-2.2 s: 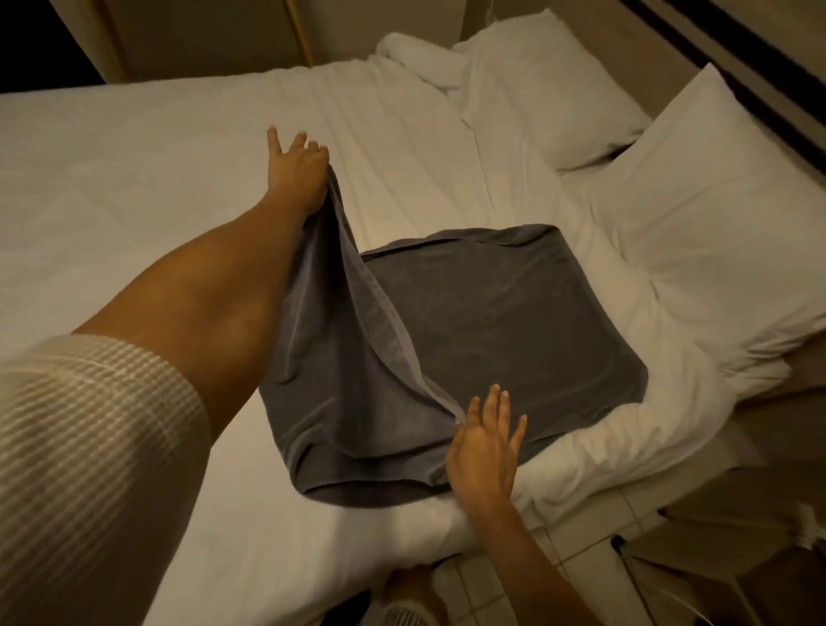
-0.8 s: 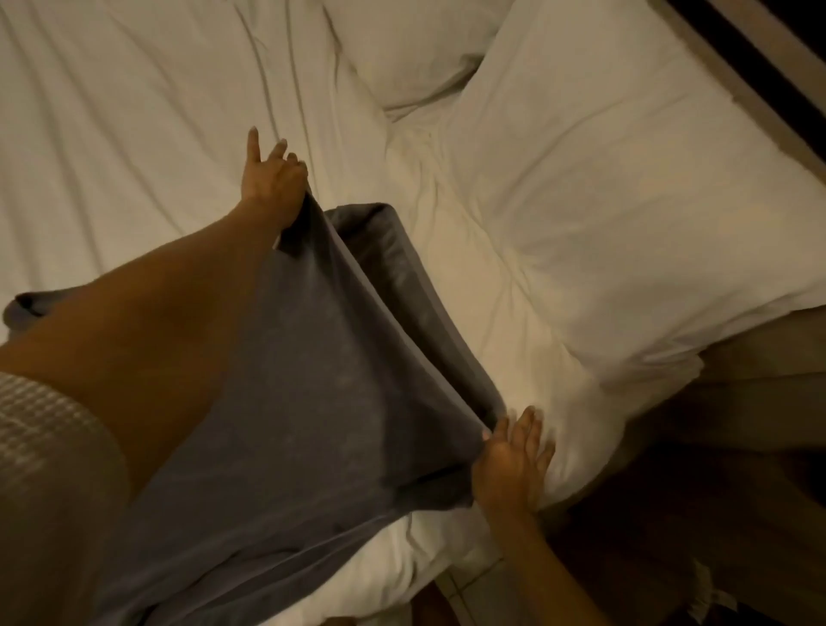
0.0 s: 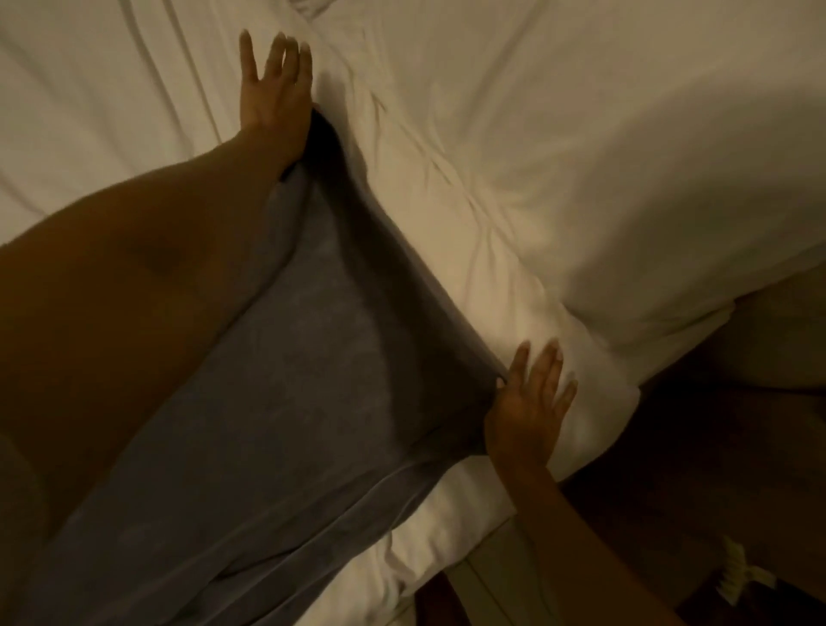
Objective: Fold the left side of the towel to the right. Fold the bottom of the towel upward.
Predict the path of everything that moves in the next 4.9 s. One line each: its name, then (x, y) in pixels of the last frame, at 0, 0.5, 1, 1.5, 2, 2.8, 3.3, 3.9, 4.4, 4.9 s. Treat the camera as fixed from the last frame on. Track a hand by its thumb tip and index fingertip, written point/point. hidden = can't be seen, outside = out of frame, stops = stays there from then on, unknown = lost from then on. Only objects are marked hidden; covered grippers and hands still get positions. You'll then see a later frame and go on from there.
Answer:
grey towel: (277, 394) (247, 353) (257, 362) (267, 340) (250, 351) (250, 351) (250, 351) (250, 351) (256, 331) (248, 341)
left hand: (294, 121)/(300, 46) (343, 209)/(322, 175) (320, 191)/(309, 167) (293, 105)/(284, 49) (334, 159)/(308, 126) (326, 426)/(300, 388) (283, 483)/(252, 448) outside/(147, 611) (191, 605)/(139, 580) outside/(115, 624)
right hand: (505, 382)/(531, 352) (427, 378)/(439, 358) (422, 371)/(436, 346) (423, 369)/(434, 347) (418, 368)/(430, 344) (440, 424)/(445, 390) (404, 462)/(403, 413) (430, 467)/(426, 420) (452, 454)/(437, 412) (346, 532)/(331, 486)

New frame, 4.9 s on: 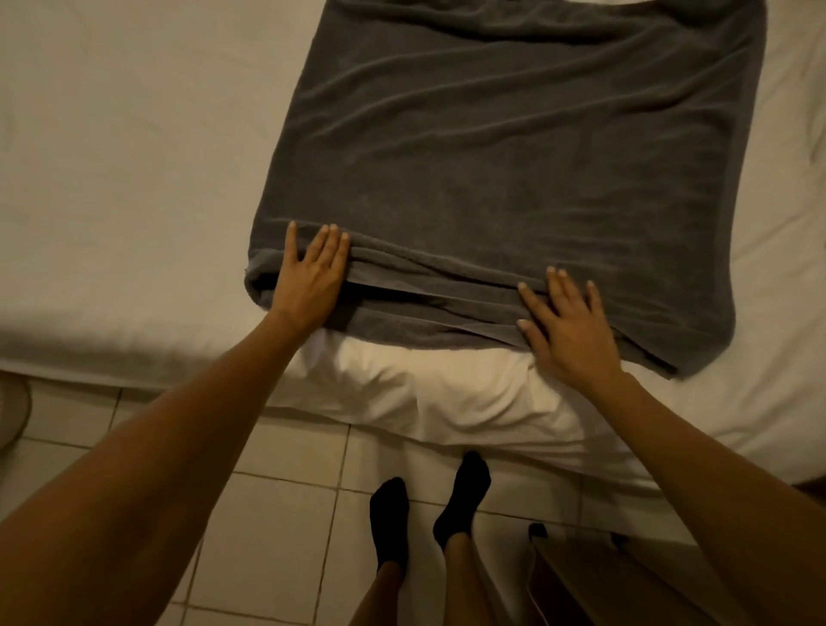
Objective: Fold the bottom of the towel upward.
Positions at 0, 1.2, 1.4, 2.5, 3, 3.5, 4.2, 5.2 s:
grey towel: (506, 174) (502, 183) (495, 181) (486, 201) (487, 202) (497, 195) (492, 235) (516, 173)
left hand: (341, 272)/(343, 226) (315, 358)/(319, 298) (402, 367)/(404, 307) (368, 338)/(375, 291) (321, 326)/(316, 281) (297, 330)/(299, 284) (209, 442)/(241, 376) (253, 135)/(255, 95)
right hand: (523, 318)/(527, 286) (555, 390)/(551, 335) (628, 390)/(640, 337) (539, 386)/(546, 316) (621, 380)/(643, 331) (638, 400)/(659, 340) (665, 497)/(680, 418) (733, 255)/(742, 207)

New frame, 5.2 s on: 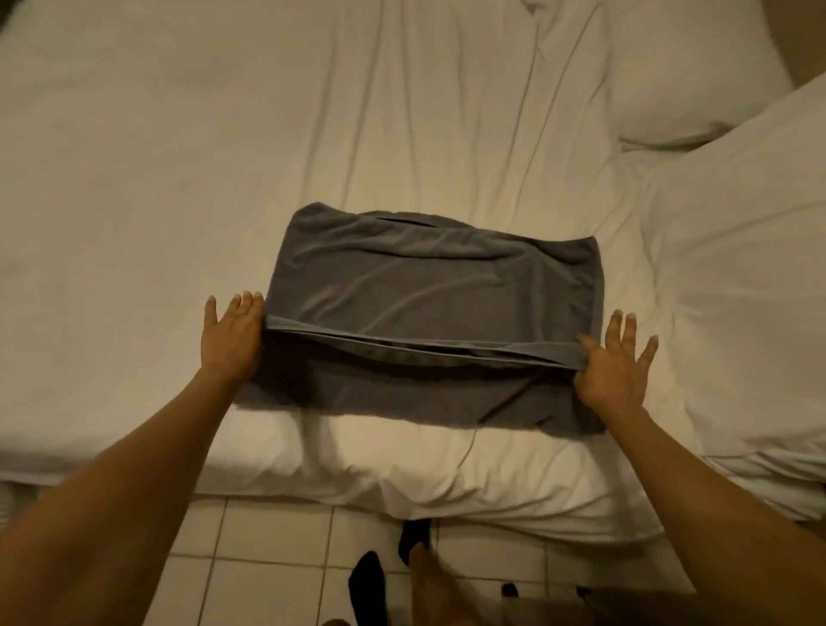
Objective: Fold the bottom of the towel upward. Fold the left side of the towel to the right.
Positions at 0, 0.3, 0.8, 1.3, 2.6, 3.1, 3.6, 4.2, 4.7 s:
grey towel: (432, 323) (433, 299) (437, 276) (439, 274) (435, 282) (432, 282) (432, 282) (389, 280) (416, 277)
left hand: (253, 319)/(254, 290) (272, 269)/(273, 250) (303, 208)/(300, 177) (340, 199)/(325, 170) (399, 202)/(391, 186) (408, 250)/(401, 226) (317, 252)/(319, 225) (277, 260)/(300, 232) (295, 236)/(315, 217)
right hand: (580, 370)/(583, 336) (579, 311)/(584, 278) (571, 264)/(579, 223) (534, 233)/(555, 204) (490, 213)/(498, 199) (456, 250)/(470, 229) (358, 302)/(373, 277) (241, 338)/(285, 293) (267, 336)/(299, 297)

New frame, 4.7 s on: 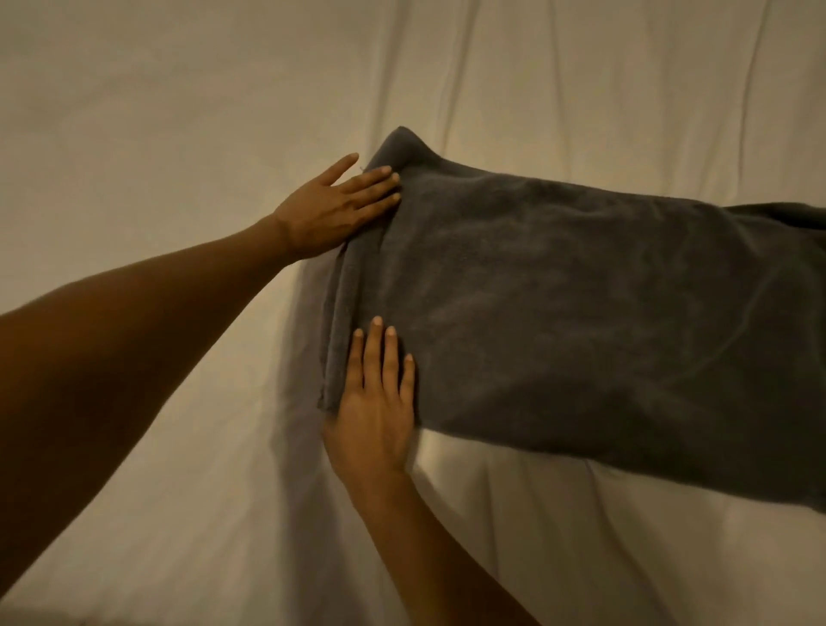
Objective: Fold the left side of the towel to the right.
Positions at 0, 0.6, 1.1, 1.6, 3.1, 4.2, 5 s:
grey towel: (600, 323) (702, 338) (732, 344) (763, 350) (759, 353) (765, 344) (724, 347)
left hand: (358, 220)/(396, 188) (459, 173)/(505, 156) (672, 211)/(717, 190) (795, 235)/outside (809, 233)/(779, 200) (734, 155)/(720, 147) (746, 243)/(722, 196)
right hand: (312, 404)/(367, 333) (505, 370)/(528, 338) (688, 422)/(737, 394) outside outside outside (811, 257)/(817, 224)

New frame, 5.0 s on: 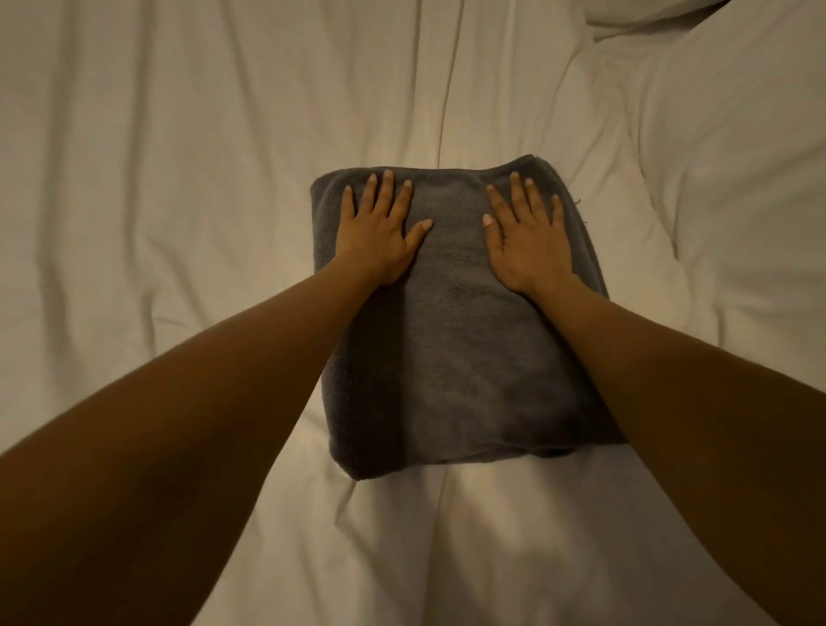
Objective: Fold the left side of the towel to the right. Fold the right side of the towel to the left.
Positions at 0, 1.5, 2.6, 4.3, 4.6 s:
grey towel: (458, 316) (463, 296) (377, 471) (388, 488) (392, 515)
left hand: (426, 220)/(405, 178) (432, 421)/(423, 379) outside/(277, 595) (244, 415)/(294, 378) (248, 405)/(312, 376)
right hand: (490, 218)/(497, 185) (519, 430)/(529, 365) outside/(429, 579) outside/(274, 577) outside/(268, 603)

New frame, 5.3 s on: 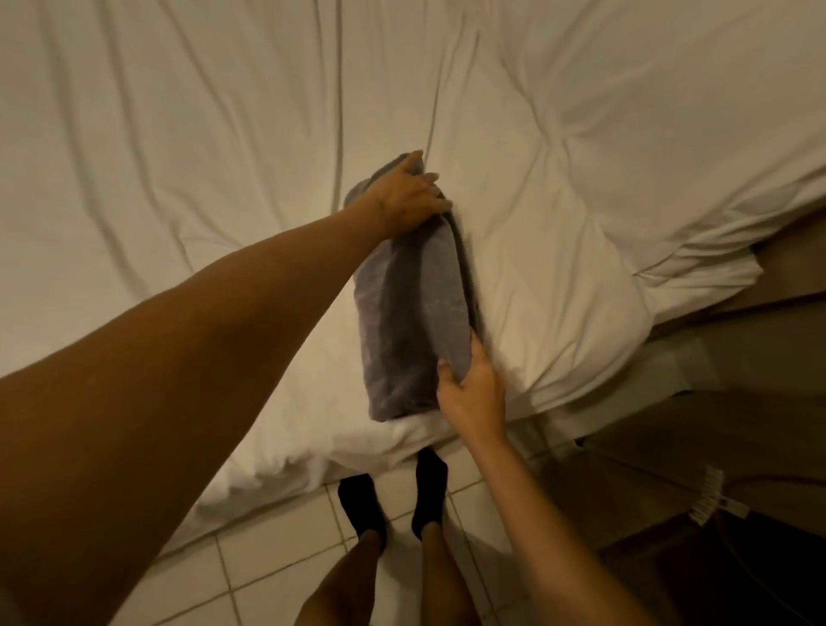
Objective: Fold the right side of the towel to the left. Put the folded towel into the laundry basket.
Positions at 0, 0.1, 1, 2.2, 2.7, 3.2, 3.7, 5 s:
grey towel: (413, 294) (416, 300) (418, 291) (418, 291) (415, 284) (411, 277) (386, 260) outside
left hand: (411, 220)/(446, 199) (422, 223)/(451, 189) (452, 271)/(454, 235) (414, 385)/(414, 344) (416, 387)/(418, 341) (420, 402)/(402, 320) (370, 364)/(355, 294) unknown
right hand: (444, 359)/(466, 323) (453, 363)/(476, 327) (443, 356)/(470, 331) (462, 392)/(449, 340) (462, 386)/(447, 338) (468, 401)/(453, 330) (432, 368)/(426, 278) unknown

